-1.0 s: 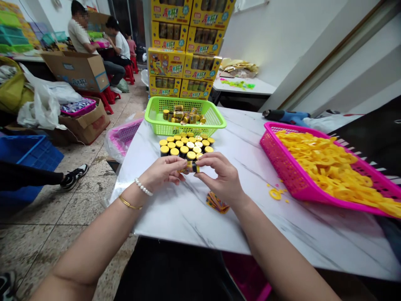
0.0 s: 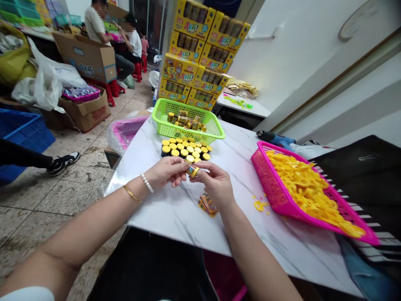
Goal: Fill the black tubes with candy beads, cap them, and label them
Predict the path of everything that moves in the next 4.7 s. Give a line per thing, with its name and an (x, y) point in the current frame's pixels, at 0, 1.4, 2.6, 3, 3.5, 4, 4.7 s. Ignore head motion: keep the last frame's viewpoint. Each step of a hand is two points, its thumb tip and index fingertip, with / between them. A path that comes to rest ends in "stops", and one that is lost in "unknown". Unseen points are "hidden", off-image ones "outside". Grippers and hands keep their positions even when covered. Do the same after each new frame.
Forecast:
black tube with yellow cap: (203, 162) (203, 162) (203, 162) (203, 162) (204, 163) (206, 165) (198, 176)
left hand: (195, 163)/(188, 171) (194, 165)/(186, 169) (193, 162)/(187, 171) (198, 169)/(190, 173) (189, 165)/(184, 164) (187, 159)/(180, 157) (190, 156)/(181, 161)
right hand: (195, 173)/(194, 167) (192, 162)/(193, 164) (200, 164)/(202, 181) (198, 167)/(199, 181) (194, 160)/(197, 163) (206, 163)/(200, 159) (195, 164)/(194, 174)

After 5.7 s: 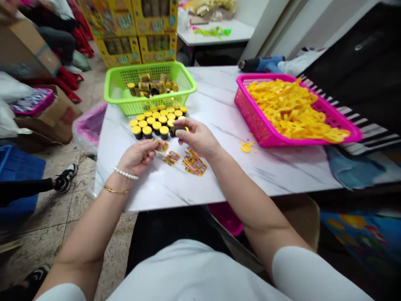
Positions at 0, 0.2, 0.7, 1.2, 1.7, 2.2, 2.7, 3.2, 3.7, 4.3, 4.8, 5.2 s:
black tube with yellow cap: (177, 130) (168, 133) (165, 141) (164, 136) (166, 137) (169, 141) (159, 143) (159, 143) (162, 150) (160, 151) stops
colorful printed label: (162, 148) (157, 142) (155, 142) (154, 140) (156, 140) (159, 143) (153, 143) (158, 143) (159, 149) (161, 151) stops
left hand: (160, 142)/(157, 143) (157, 140)/(155, 140) (155, 138)/(154, 139) (153, 136)/(152, 137) (155, 137)/(154, 138) (157, 137)/(158, 143) (164, 146)/(162, 144) (157, 137)/(160, 140) (156, 137)/(160, 148) (156, 141)/(161, 148) (155, 137)/(161, 154) (159, 136)/(163, 155)
right hand: (174, 131)/(172, 125) (171, 134)/(167, 127) (163, 143)/(164, 137) (168, 140)/(165, 130) (167, 140)/(165, 133) (170, 144)/(165, 137) (165, 150)/(155, 134) (166, 146)/(164, 141) (164, 150)/(163, 143) (166, 150)/(165, 144) stops

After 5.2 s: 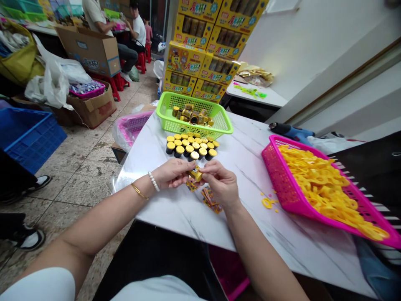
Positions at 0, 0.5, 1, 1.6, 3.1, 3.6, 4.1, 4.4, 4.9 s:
colorful printed label: (192, 185) (192, 185) (190, 181) (195, 178) (200, 168) (197, 163) (195, 166) (195, 168) (187, 157)
black tube with yellow cap: (212, 155) (212, 155) (212, 155) (212, 155) (212, 155) (212, 155) (212, 155) (214, 155) (201, 158)
left hand: (201, 159)/(193, 176) (189, 152)/(187, 164) (192, 160)/(185, 167) (193, 163)/(186, 167) (202, 161)/(192, 172) (200, 161)/(195, 165) (194, 163)/(191, 166) (195, 163)/(192, 166) (186, 156)/(186, 155)
right hand: (202, 174)/(200, 171) (209, 138)/(209, 132) (192, 182)/(190, 185) (201, 164)/(201, 161) (206, 159)/(202, 173) (202, 162)/(197, 168) (210, 154)/(208, 156) (210, 153)/(216, 153) (205, 161)/(201, 154)

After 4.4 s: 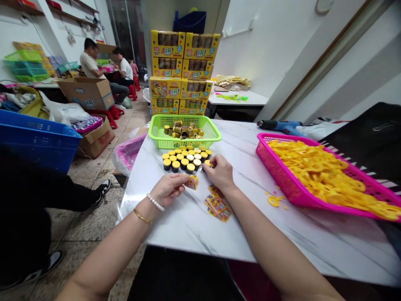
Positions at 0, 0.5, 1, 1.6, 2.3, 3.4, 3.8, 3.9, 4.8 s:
colorful printed label: (192, 181) (183, 172) (185, 175) (185, 180) (191, 185) (188, 180) hidden hidden hidden
black tube with yellow cap: (209, 165) (195, 171) (195, 176) (189, 181) (193, 185) (189, 181) hidden hidden hidden
colorful printed label: hidden hidden hidden hidden hidden hidden (213, 192) (212, 192) (187, 182)
left hand: (190, 177)/(189, 180) (182, 171)/(182, 170) (185, 171)/(183, 173) (196, 181)/(192, 179) (195, 176)/(190, 182) (188, 167)/(189, 183) (190, 175)/(188, 183) (191, 177)/(189, 184) (191, 177)/(183, 185)
right hand: (205, 164)/(210, 163) (198, 173)/(194, 167) (194, 179)/(196, 173) (190, 186)/(187, 174) (191, 182)/(192, 180) (193, 178)/(193, 172) (207, 168)/(204, 164) (214, 187)/(211, 185) (189, 174)/(190, 178)

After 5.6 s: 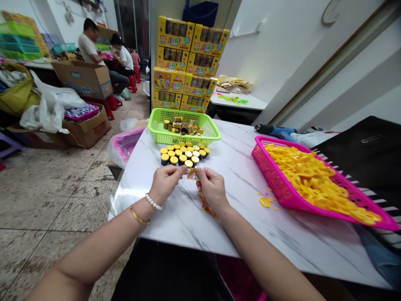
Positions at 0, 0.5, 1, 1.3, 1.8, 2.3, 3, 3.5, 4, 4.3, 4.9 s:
black tube with yellow cap: (189, 165) (189, 165) (194, 161) (190, 163) (190, 165) (190, 165) (184, 170) (185, 174) (186, 176) (184, 177) (182, 176)
colorful printed label: (192, 173) (185, 175) (177, 165) (178, 164) (179, 165) (182, 164) (182, 170) (182, 174) stops
left hand: (188, 166)/(187, 175) (186, 171)/(181, 173) (178, 163)/(177, 164) (178, 163)/(177, 163) (178, 163)/(177, 163) (184, 162)/(180, 161) (186, 168)/(185, 170) (185, 162)/(181, 171) (186, 162)/(184, 177) (185, 162)/(183, 178) (183, 160)/(180, 180)
right hand: (196, 167)/(196, 179) (195, 164)/(191, 172) (193, 163)/(195, 158) (194, 163)/(192, 158) (189, 165)/(192, 163) (191, 170)/(192, 160) (189, 175)/(187, 170) (188, 175)/(184, 167) (189, 174)/(190, 172) (189, 176)/(189, 172) (187, 179)/(185, 174)

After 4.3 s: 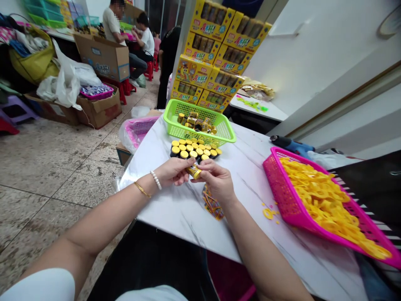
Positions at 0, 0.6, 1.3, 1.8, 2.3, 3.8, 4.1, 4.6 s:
colorful printed label: hidden hidden hidden (208, 188) (192, 162) (198, 164) (197, 163) (190, 164)
left hand: (198, 157)/(192, 173) (196, 155)/(189, 175) (201, 165)/(193, 171) (202, 171)/(193, 175) (196, 160)/(188, 160) (198, 154)/(190, 167) (198, 157)/(191, 170) (196, 160)/(188, 164)
right hand: (200, 172)/(200, 168) (197, 175)/(196, 169) (219, 126)/(221, 118) (211, 188)/(210, 192) (198, 157)/(198, 150) (204, 156)/(202, 169) (202, 158)/(200, 169) (203, 155)/(206, 164)

